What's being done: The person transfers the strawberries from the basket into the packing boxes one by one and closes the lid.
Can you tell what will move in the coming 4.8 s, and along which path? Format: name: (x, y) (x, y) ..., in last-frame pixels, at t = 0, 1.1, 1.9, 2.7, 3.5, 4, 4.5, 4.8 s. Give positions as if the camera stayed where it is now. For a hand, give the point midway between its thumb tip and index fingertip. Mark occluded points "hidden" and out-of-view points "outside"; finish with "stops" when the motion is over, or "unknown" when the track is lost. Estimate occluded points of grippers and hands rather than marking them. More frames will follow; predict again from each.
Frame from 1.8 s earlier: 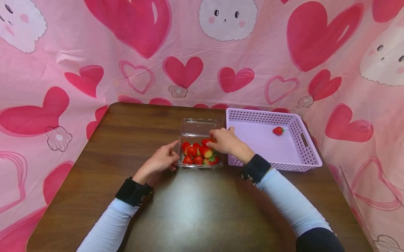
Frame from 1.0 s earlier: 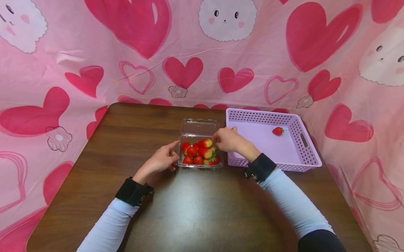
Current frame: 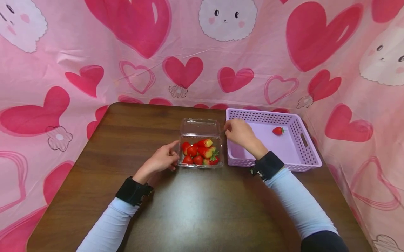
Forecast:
right hand: (226, 131) (245, 129) (255, 130) (264, 130) (267, 128) (271, 128) (274, 128) (276, 128)

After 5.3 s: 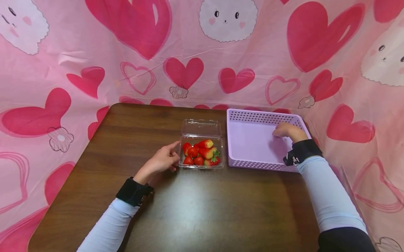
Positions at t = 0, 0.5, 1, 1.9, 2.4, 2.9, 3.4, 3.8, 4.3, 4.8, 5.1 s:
red strawberry with green leaves: hidden (273, 141) (271, 141) (269, 141) (268, 141) (263, 138) (258, 136) (254, 137) (247, 135) (242, 135) (240, 135)
right hand: (277, 135) (276, 140) (276, 142) (274, 143) (272, 142) (266, 139) (260, 138) (257, 139) (250, 137) (244, 136) (242, 136)

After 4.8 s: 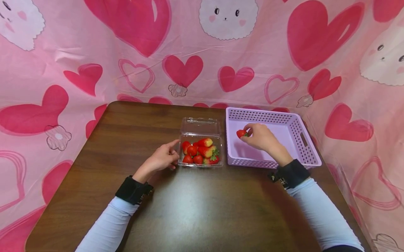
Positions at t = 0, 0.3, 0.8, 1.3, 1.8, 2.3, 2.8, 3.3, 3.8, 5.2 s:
red strawberry with green leaves: (241, 134) (240, 134) (235, 135) (224, 140) (210, 150) (206, 154) (203, 158) (190, 159) stops
clear plastic clamshell box: (201, 146) (201, 146) (201, 146) (201, 146) (201, 146) (201, 146) (201, 146) (201, 146) (199, 146) (189, 149)
right hand: (244, 135) (242, 135) (234, 136) (219, 141) (206, 149) (201, 156) (202, 161) (204, 155) (208, 145) (213, 139)

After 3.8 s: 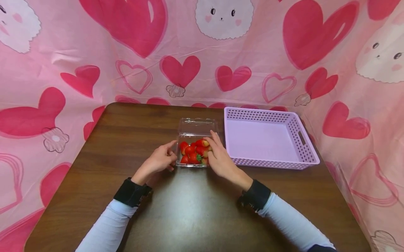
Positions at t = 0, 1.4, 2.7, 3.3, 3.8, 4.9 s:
clear plastic clamshell box: (198, 146) (187, 150) (188, 147) (188, 149) (188, 154) (188, 155)
left hand: (176, 150) (167, 141) (166, 140) (166, 140) (166, 142) (164, 152)
right hand: (206, 145) (211, 139) (209, 139) (212, 134) (211, 140) (213, 158)

